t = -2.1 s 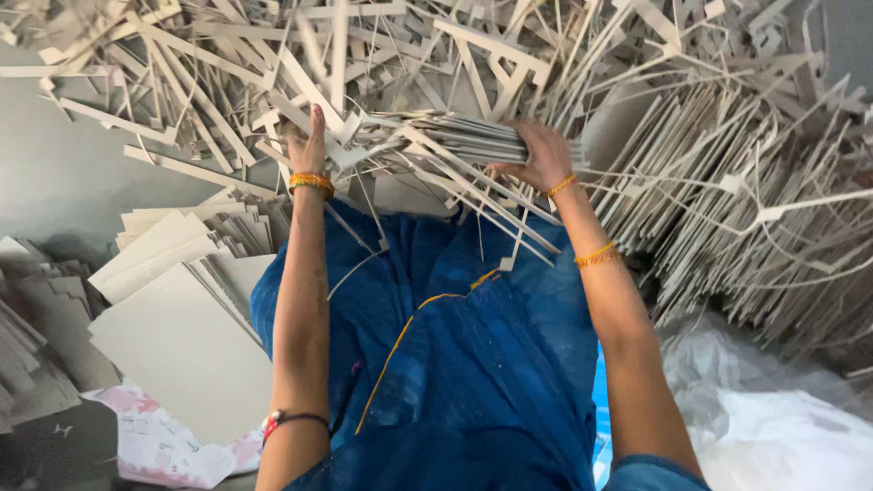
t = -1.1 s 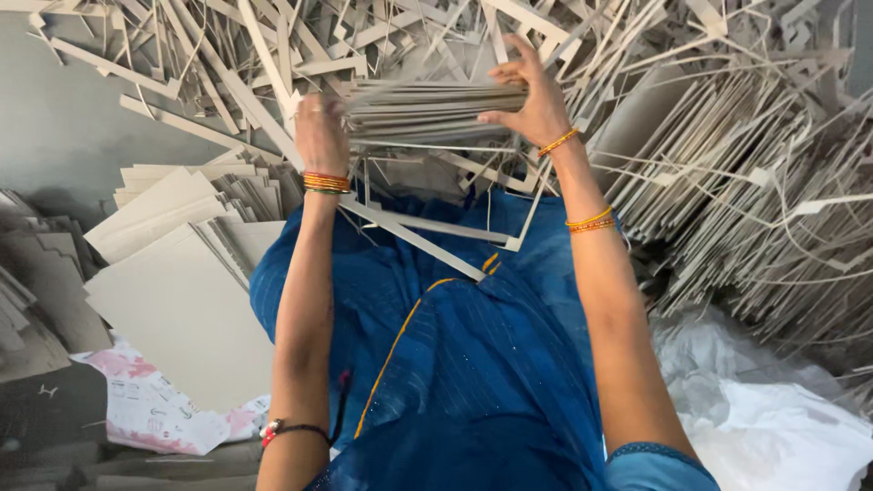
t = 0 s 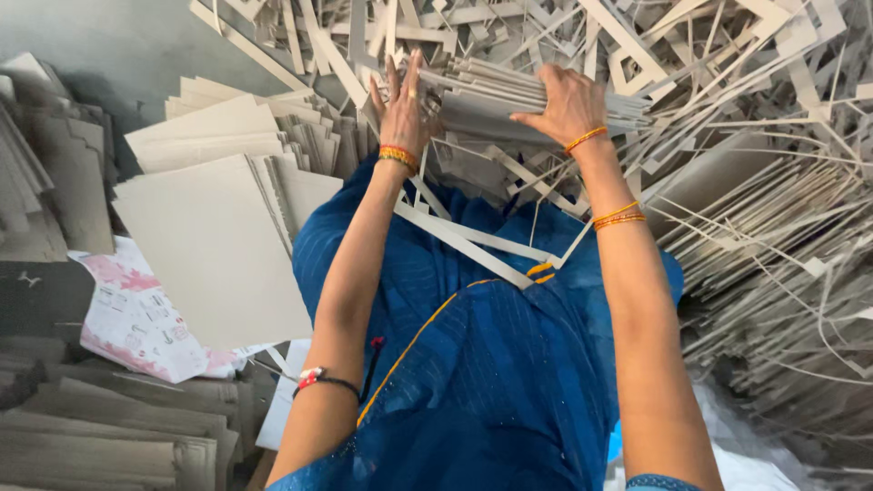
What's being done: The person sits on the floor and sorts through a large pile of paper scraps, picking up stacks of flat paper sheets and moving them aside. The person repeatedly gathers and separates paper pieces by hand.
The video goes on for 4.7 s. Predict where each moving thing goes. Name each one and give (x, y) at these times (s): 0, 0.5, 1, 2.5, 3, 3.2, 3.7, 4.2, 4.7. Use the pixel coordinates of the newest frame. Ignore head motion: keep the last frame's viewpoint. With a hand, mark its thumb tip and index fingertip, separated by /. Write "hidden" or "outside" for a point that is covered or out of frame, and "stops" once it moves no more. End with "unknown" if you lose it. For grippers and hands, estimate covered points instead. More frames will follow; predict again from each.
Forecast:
stack of grey cardboard sheets: (505, 102) (499, 103) (509, 103) (579, 165) (574, 159) (575, 155) (566, 149) (575, 139) (508, 92)
left hand: (444, 113)/(416, 39) (420, 64)/(414, 67) (277, 54)/(300, 49) (519, 156)/(507, 145) (526, 195)/(532, 135) (486, 153)/(466, 104) (404, 60)/(444, 58) (461, 14)/(486, 5) outside
right hand: (511, 119)/(541, 67) (515, 136)/(540, 64) (548, 156)/(584, 73) (599, 197)/(606, 162) (613, 196)/(636, 169) (619, 198)/(653, 167) (633, 204)/(668, 180) (635, 196)/(678, 173) (583, 159)/(627, 117)

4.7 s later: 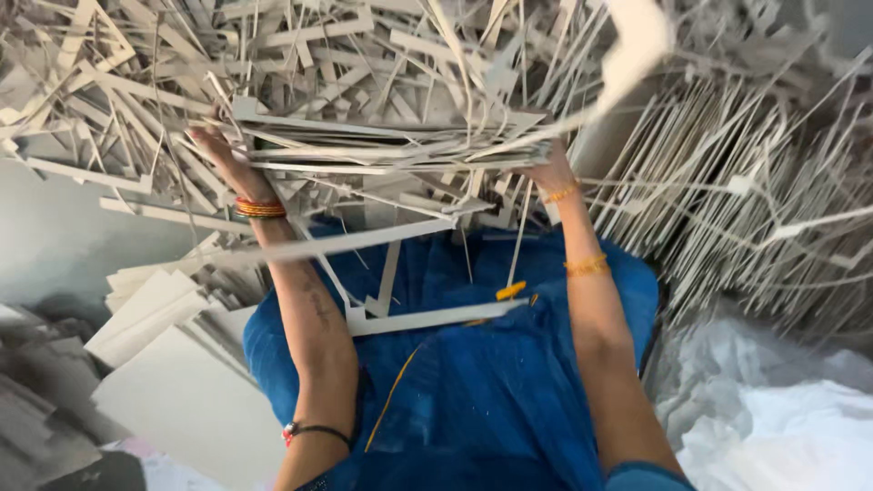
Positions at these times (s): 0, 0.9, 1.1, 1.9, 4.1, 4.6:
stack of grey cardboard sheets: (396, 147) (385, 152) (389, 165) (403, 162) hidden hidden
L-shaped cardboard offcut strip: (436, 318) (436, 318) (436, 318) (436, 318) (414, 327) hidden
left hand: (187, 119)/(192, 95) (420, 178)/(368, 106) (440, 171)/(402, 86) (429, 78)/(415, 59) (386, 274)/(382, 297) (179, 271)/(183, 273)
right hand: (497, 169)/(517, 111) (440, 123)/(467, 69) (442, 116)/(467, 56) (430, 109)/(412, 70) unknown

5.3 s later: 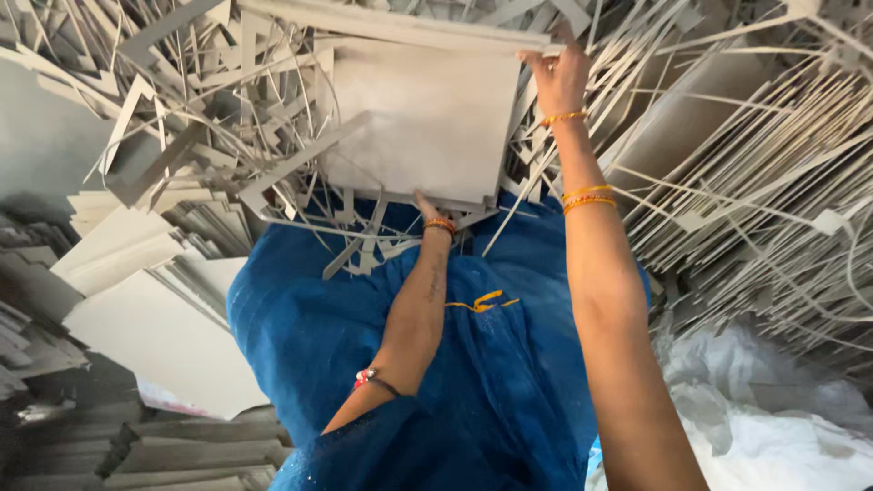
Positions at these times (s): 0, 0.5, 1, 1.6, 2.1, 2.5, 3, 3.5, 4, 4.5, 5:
stack of grey cardboard sheets: (420, 109) (406, 115) (413, 75) (408, 37) (412, 37) (400, 49) (442, 105) (658, 380) (731, 311) (698, 271) (679, 258)
left hand: (400, 172)/(427, 176) (417, 177)/(419, 180) (421, 109)/(432, 95) (97, 44)/(140, 36) unknown
right hand: (506, 38)/(539, 18) (484, 103)/(477, 57) (480, 123)/(461, 59) (461, 65)/(475, 1) (467, 62)/(489, 17) (472, 76)/(487, 25) (543, 145)/(588, 111) (709, 438)/(793, 471) (771, 411)/(847, 438) (752, 367)/(827, 383) (737, 352)/(833, 328)

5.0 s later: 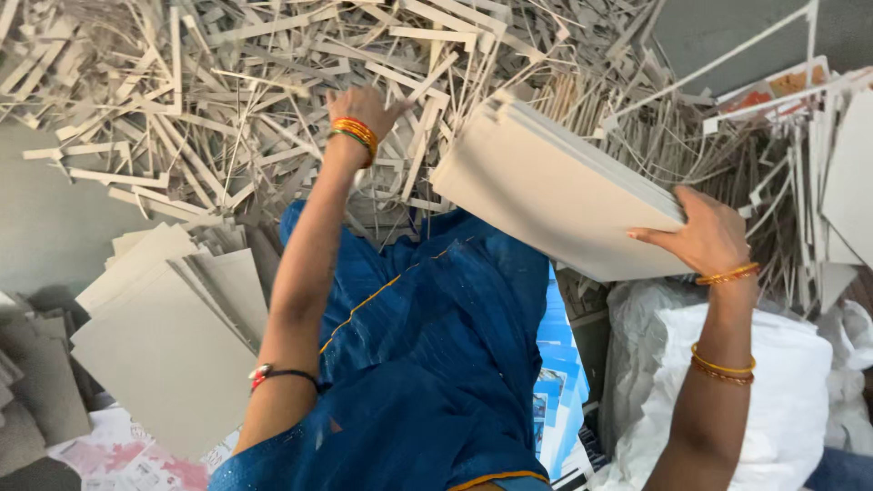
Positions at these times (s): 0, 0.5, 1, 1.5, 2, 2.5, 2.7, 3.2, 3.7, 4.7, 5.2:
stack of grey cardboard sheets: (559, 191) (550, 189) (550, 203) (523, 195) (540, 190) (534, 181) (570, 185) (580, 115) (207, 275) (221, 334) (230, 337)
left hand: (417, 107)/(376, 104) (402, 92)/(413, 74) (420, 92)/(441, 84) (362, 84)/(367, 68) (358, 90)/(391, 49) (433, 115)/(415, 98) (455, 138)/(435, 123) (454, 132)/(418, 107) (247, 345)/(253, 332) (154, 358)/(178, 370) (169, 325)/(170, 351)
right hand: (629, 235)/(675, 199) (759, 250)/(754, 188) (715, 210)/(698, 201) (678, 223)/(672, 220) (716, 245)/(691, 182) (665, 252)/(649, 216) (677, 252)/(668, 211) (695, 155)/(694, 111) (246, 69)/(292, 57) (268, 296)/(303, 271) (276, 340)/(300, 322)

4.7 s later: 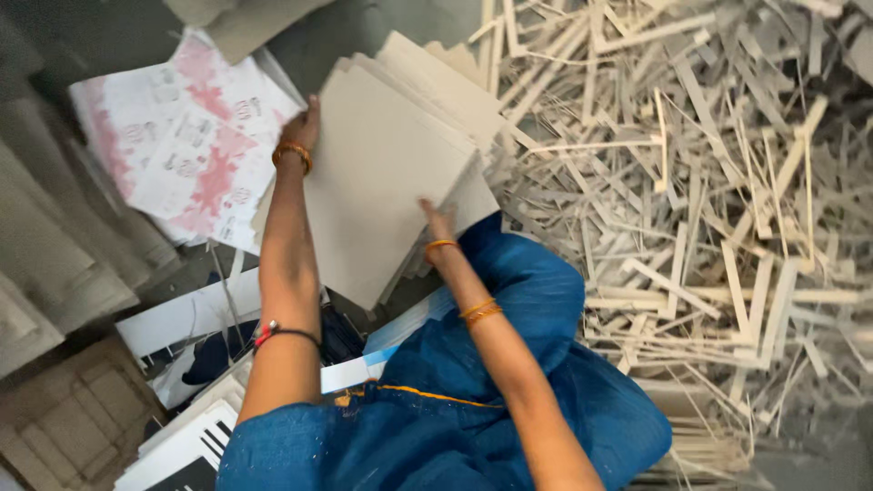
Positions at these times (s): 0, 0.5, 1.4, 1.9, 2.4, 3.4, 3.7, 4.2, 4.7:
stack of grey cardboard sheets: (382, 177) (378, 181) (385, 142) stops
single grey cardboard sheet: hidden hidden hidden hidden (691, 282) (691, 282) (691, 282) (630, 264) (633, 269)
left hand: (319, 90)/(305, 106) (357, 92)/(322, 89) (528, 303)/(538, 288) (495, 263)/(497, 251) (499, 280)/(514, 266) (462, 310)/(466, 299) (464, 308)/(462, 304) (473, 302)/(477, 291) (479, 286)/(481, 276)
right hand: (418, 187)/(444, 198) (374, 207)/(392, 213) (555, 274)/(563, 283) (595, 231)/(574, 265) (680, 183)/(626, 214) (646, 202)/(636, 187) (573, 276)/(582, 282) (567, 259)/(577, 294) (569, 257)/(575, 295)

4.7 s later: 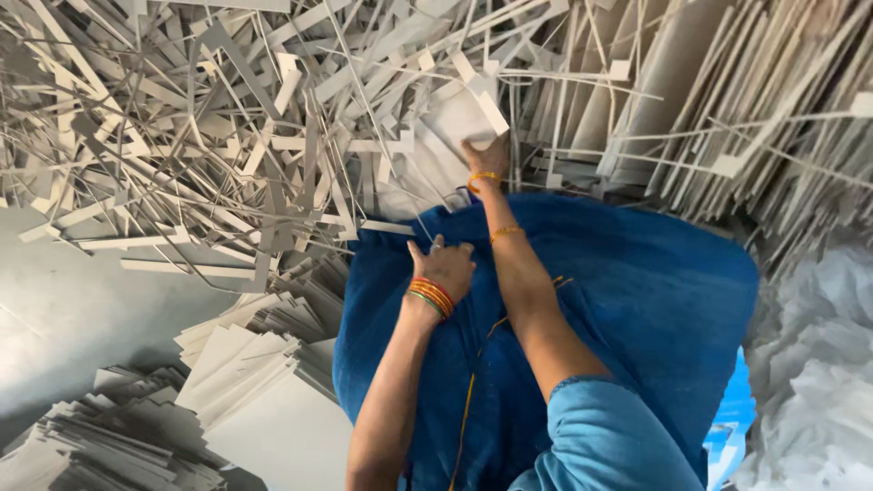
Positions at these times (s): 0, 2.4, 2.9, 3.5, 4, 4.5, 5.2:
single grey cardboard sheet: (443, 150) (243, 406) (324, 361) (308, 347) (312, 374) (300, 439) (300, 439)
left hand: (469, 265)/(461, 252) (241, 457)/(227, 440) (381, 306)/(386, 287) (372, 363)/(390, 371) (370, 346)/(395, 372) (365, 358)/(357, 403) (239, 264)/(208, 267)
right hand: (457, 121)/(515, 106) (448, 145)/(429, 129) (504, 169)/(505, 163) (505, 166)/(497, 158) (582, 123)/(566, 110) (530, 183)/(520, 163) (638, 273)/(652, 256)

